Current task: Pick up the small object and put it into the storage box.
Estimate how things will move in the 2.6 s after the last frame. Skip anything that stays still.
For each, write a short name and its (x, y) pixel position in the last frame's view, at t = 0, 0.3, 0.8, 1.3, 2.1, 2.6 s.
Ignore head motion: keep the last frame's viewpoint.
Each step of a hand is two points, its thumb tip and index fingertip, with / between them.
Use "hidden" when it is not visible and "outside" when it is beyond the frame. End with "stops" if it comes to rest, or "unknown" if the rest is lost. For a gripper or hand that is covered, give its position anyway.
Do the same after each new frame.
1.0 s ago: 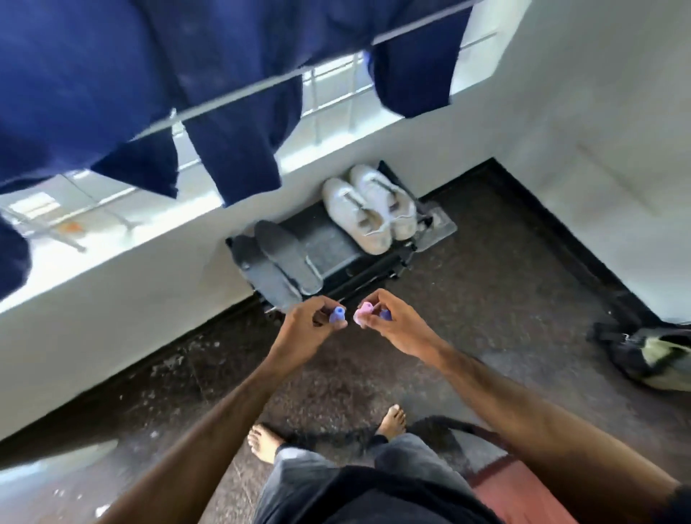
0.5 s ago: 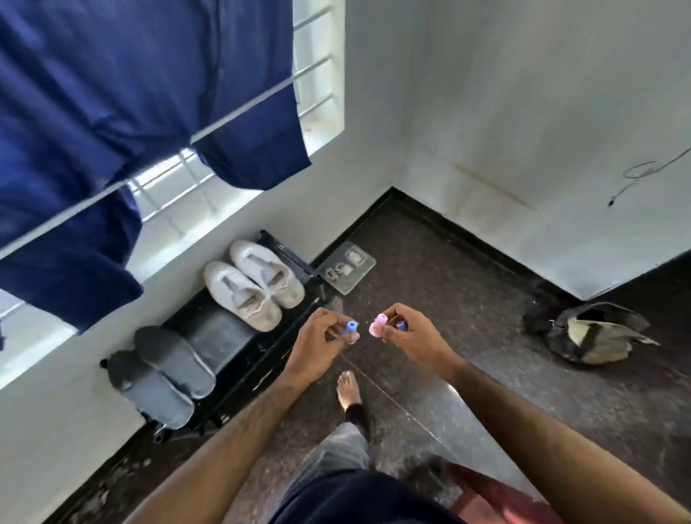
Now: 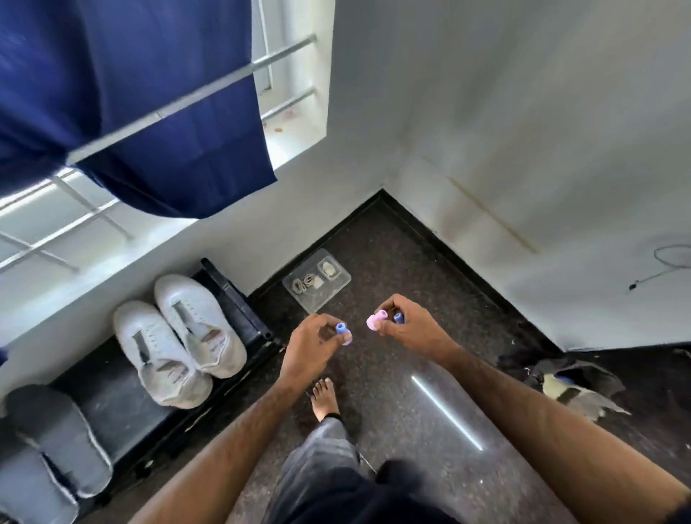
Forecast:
small bottle with light blue cap: (342, 331) (340, 287) (323, 289) (313, 301) stops
small bottle with pink cap: (376, 320) (365, 276) (337, 281) (321, 296) stops
small bottle with dark blue cap: (398, 317) (381, 271) (344, 275) (336, 280) (324, 287) (323, 296)
left hand: (351, 337)/(347, 330) (348, 291)/(344, 286) (323, 290)/(322, 290) (314, 302)/(309, 300) stops
right hand: (371, 321)/(379, 319) (365, 280)/(366, 277) (337, 281)/(339, 280) (322, 297)/(322, 295) (323, 290)/(321, 289) (323, 296)/(321, 295)

